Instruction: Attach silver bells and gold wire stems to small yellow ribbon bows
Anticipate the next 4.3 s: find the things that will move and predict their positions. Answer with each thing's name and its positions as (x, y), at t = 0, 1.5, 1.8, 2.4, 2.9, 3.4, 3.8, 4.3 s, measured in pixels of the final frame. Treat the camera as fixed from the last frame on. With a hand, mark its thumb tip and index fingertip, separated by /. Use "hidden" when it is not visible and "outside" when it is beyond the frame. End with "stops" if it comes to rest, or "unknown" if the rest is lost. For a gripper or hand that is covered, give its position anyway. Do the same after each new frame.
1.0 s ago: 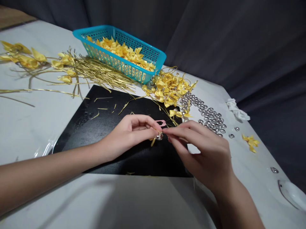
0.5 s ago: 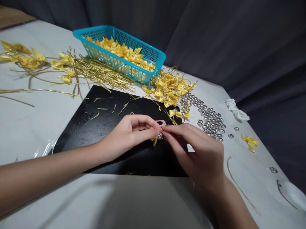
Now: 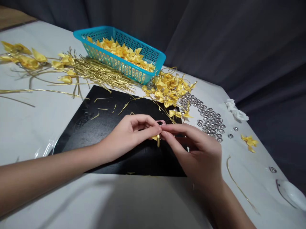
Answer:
yellow ribbon bow with silver bell and gold wire: (157, 137) (153, 138) (154, 138) (155, 135) (156, 132) stops
left hand: (164, 130)/(162, 134) (161, 140)/(161, 145) (162, 141)/(163, 146) (162, 138)/(162, 137) (160, 132)/(160, 130) (160, 133)/(158, 130) stops
right hand: (166, 132)/(160, 128) (177, 125)/(175, 127) (185, 123)/(184, 128) (175, 125)/(175, 128) (170, 132)/(163, 132) (169, 133)/(161, 132) (169, 133)/(160, 133) (169, 132)/(163, 133)

